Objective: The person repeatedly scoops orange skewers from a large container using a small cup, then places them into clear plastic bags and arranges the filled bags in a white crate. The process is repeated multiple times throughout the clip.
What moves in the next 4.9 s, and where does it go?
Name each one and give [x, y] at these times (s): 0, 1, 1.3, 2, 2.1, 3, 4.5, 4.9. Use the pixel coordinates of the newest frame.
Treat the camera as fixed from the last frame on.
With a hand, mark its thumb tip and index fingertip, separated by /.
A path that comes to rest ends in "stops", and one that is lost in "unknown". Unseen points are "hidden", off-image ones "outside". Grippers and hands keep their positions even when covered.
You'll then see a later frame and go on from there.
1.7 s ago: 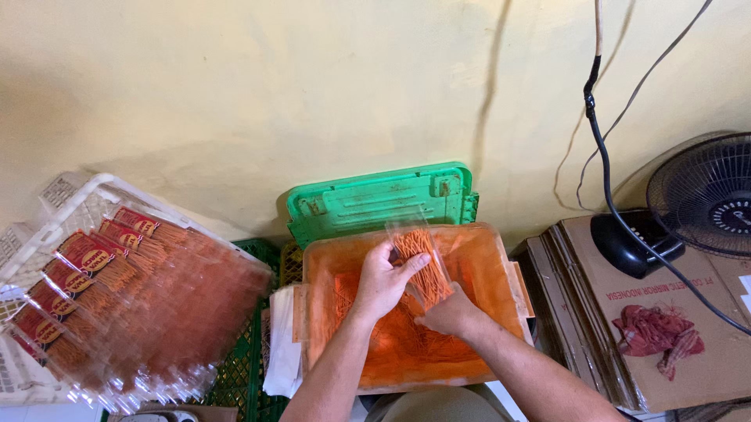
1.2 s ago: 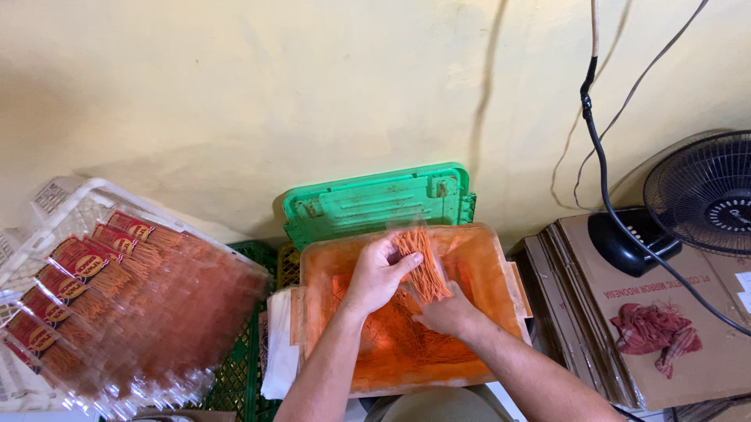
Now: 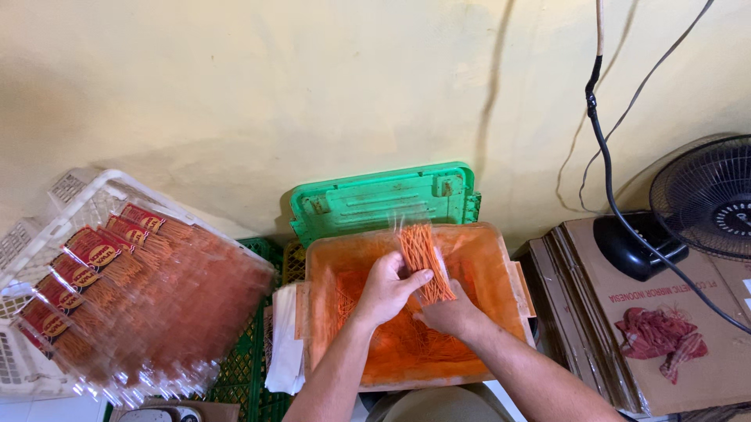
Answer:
small orange plastic cup: hidden hidden hidden [303, 285] [289, 283] [226, 281] [409, 238] [470, 245]
clear bag of orange sticks: [421, 260] [424, 279] [401, 256] [272, 269] [224, 255] [191, 240] hidden hidden
clear plastic bag: hidden hidden hidden hidden hidden hidden [342, 281] [416, 292]
left hand: [431, 272]/[431, 263] [413, 246]/[417, 236] [412, 264]/[410, 254] [245, 294]/[260, 264] [196, 281]/[213, 251] [179, 219]/[157, 210] [343, 275]/[339, 271] [414, 273]/[420, 288]
right hand: [418, 315]/[414, 286] [414, 321]/[405, 268] [414, 320]/[401, 271] [298, 298]/[283, 258] [295, 306]/[274, 275] [225, 304]/[224, 278] [397, 251]/[407, 222] [469, 243]/[475, 226]

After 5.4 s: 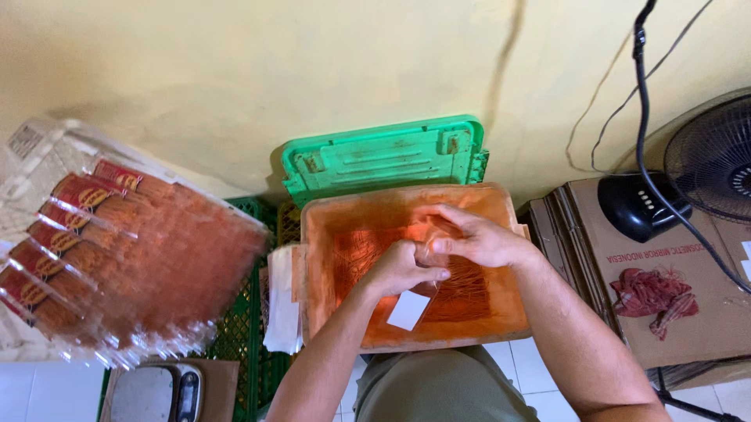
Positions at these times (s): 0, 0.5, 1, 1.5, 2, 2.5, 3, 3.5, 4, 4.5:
small orange plastic cup: [432, 247] [416, 243] [409, 246] [411, 252] [416, 254] [417, 254] [416, 252] [385, 235] [378, 238] [402, 252]
clear plastic bag: [417, 293] [403, 264] [396, 264] [399, 270] [402, 271] [404, 270] [402, 269] [379, 264] [371, 266] [384, 270]
bunch of orange sticks: hidden hidden hidden hidden hidden hidden [449, 253] [444, 246] [442, 293] [481, 216]
left hand: [446, 275]/[437, 268] [421, 268]/[414, 252] [413, 267]/[406, 253] [412, 273]/[402, 260] [415, 277]/[402, 263] [417, 279]/[407, 261] [415, 278]/[407, 259] [395, 257]/[388, 251] [391, 256]/[385, 247] [397, 271]/[388, 262]
right hand: [436, 246]/[423, 217] [441, 255]/[443, 246] [439, 257]/[439, 246] [439, 260]/[435, 247] [445, 266]/[436, 253] [445, 268]/[433, 252] [451, 277]/[440, 252] [432, 248]/[433, 241] [434, 294]/[429, 285] [484, 205]/[473, 185]

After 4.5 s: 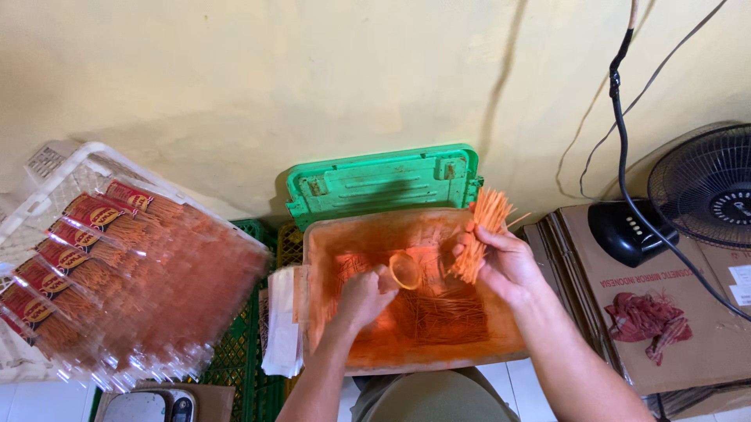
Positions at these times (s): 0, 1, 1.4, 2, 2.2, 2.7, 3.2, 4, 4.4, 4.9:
small orange plastic cup: [402, 271] [418, 265] [407, 257] [416, 219] [440, 233] [416, 282] [400, 317] [352, 274] [255, 245] [234, 243]
clear plastic bag: [385, 288] [410, 291] [402, 286] [415, 274] [427, 283] [411, 253] [407, 255] [328, 236] [216, 222] [192, 212]
bunch of orange sticks: [480, 236] [420, 261] [408, 265] [416, 279] [427, 289] [412, 258] [409, 258] [328, 236] [214, 222] hidden
left hand: [397, 289]/[389, 281] [429, 283]/[424, 264] [430, 272]/[427, 254] [427, 290]/[421, 271] [432, 298]/[423, 288] [425, 264]/[421, 248] [405, 247]/[394, 207] [324, 252]/[328, 238] [188, 227]/[206, 205] [190, 195]/[157, 177]
right hand: [482, 225]/[471, 206] [445, 262]/[422, 229] [460, 230]/[456, 227] [438, 232]/[437, 209] [453, 262]/[423, 187] [406, 276]/[400, 239] [386, 310]/[381, 251] [352, 284]/[344, 258] [243, 260]/[233, 230] [223, 242]/[222, 229]

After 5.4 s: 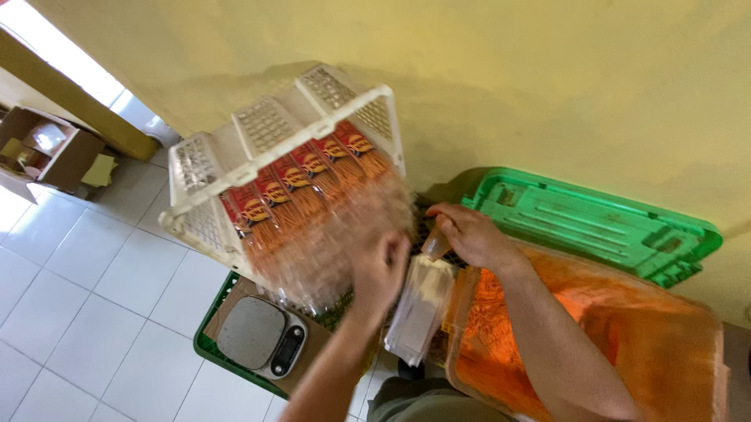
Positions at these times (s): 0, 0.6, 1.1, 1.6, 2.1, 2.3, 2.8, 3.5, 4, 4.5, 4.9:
small orange plastic cup: [438, 240] [537, 287] [695, 355] [727, 369] [733, 363] [705, 372] [642, 351] [591, 341] [592, 349] [589, 350] [582, 346]
clear plastic bag: hidden [417, 306] [587, 389] [616, 407] [617, 400] [622, 402] [603, 398] [566, 354] [568, 359] [566, 360] [559, 355]
left hand: [407, 239]/[402, 239] [398, 289]/[400, 282] [611, 378]/[607, 373] [642, 385]/[621, 400] [642, 379]/[629, 390] [645, 384]/[626, 395] [646, 392]/[630, 375] [582, 366]/[575, 343] [585, 377]/[575, 350] [581, 377]/[570, 350] [576, 373]/[567, 354]
right hand: [437, 217]/[430, 212] [553, 271]/[530, 254] [677, 357]/[711, 337] [729, 365]/[739, 350] [734, 364]/[741, 344] [695, 376]/[685, 357] [672, 363]/[656, 319] [564, 363]/[559, 343] [567, 373]/[559, 342] [570, 383]/[557, 344] [571, 393]/[550, 348]

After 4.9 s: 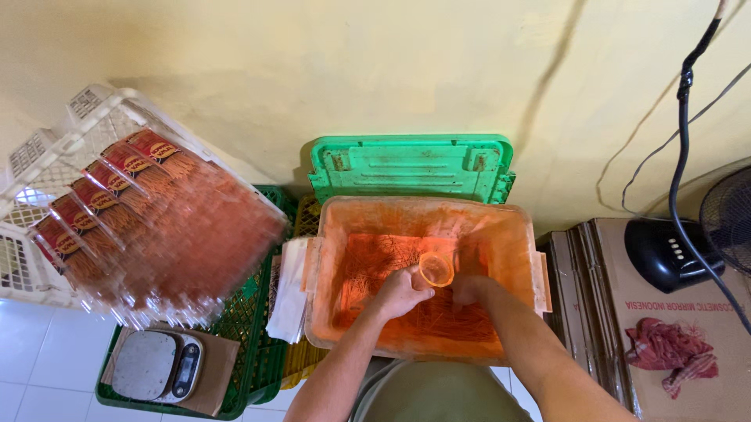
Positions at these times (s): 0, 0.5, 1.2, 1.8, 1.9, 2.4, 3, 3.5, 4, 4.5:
small orange plastic cup: [434, 270] [433, 270] [432, 269] [414, 251] [399, 245] [394, 249] [412, 266] [440, 262] [433, 268] [437, 270]
clear plastic bag: [418, 284] [418, 284] [417, 283] [404, 272] [392, 270] [385, 274] [394, 284] [417, 277] [402, 297] [409, 304]
bunch of orange sticks: hidden hidden hidden [465, 273] [455, 266] [470, 256] [535, 228] [510, 225] [557, 207] [570, 197]
left hand: [432, 293]/[426, 280] [433, 294]/[427, 281] [433, 292]/[424, 285] [421, 272]/[418, 262] [411, 266]/[409, 265] [404, 269]/[401, 259] [401, 295]/[398, 286] [421, 279]/[418, 263] [421, 297]/[413, 288] [431, 301]/[431, 286]
right hand: [455, 315]/[437, 283] [455, 316]/[441, 285] [457, 303]/[443, 277] [452, 290]/[442, 269] [450, 278]/[442, 268] [473, 247]/[464, 236] [540, 217]/[535, 193] [517, 211]/[508, 199] [564, 193]/[565, 178] [584, 185]/[583, 161]

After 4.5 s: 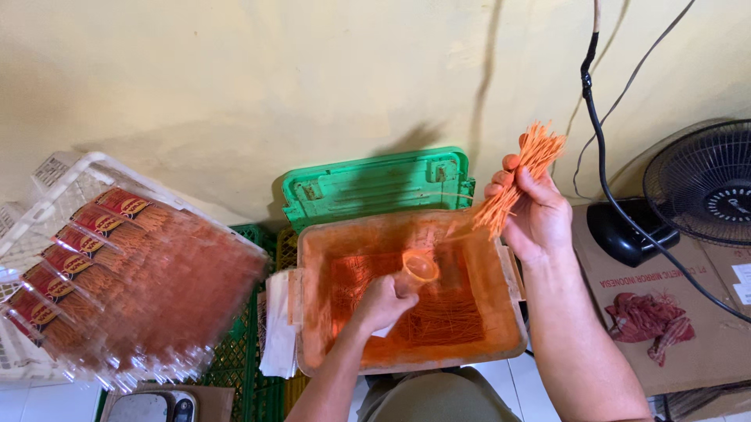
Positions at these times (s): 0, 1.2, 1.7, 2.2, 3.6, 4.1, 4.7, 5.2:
small orange plastic cup: [418, 268] [427, 262] [424, 257] [419, 258] [449, 199] [426, 245] [407, 282] [405, 284]
clear plastic bag: [395, 305] [417, 300] [411, 297] [409, 285] [428, 266] [419, 251] [409, 242] [416, 241]
bunch of orange sticks: [518, 181] [451, 222] [435, 228] [420, 255] [428, 268] [421, 252] [411, 245] [419, 244]
left hand: [416, 298]/[414, 284] [441, 291]/[435, 286] [436, 283]/[432, 271] [436, 273]/[431, 258] [438, 283]/[425, 262] [428, 248]/[420, 226] [422, 240]/[416, 226] [422, 246]/[422, 236]
right hand: [527, 168]/[523, 148] [444, 219]/[450, 195] [425, 243]/[422, 215] [484, 205]/[458, 179] [439, 225]/[425, 170] [403, 281]/[403, 234] [400, 301]/[397, 233] [397, 303]/[391, 241]

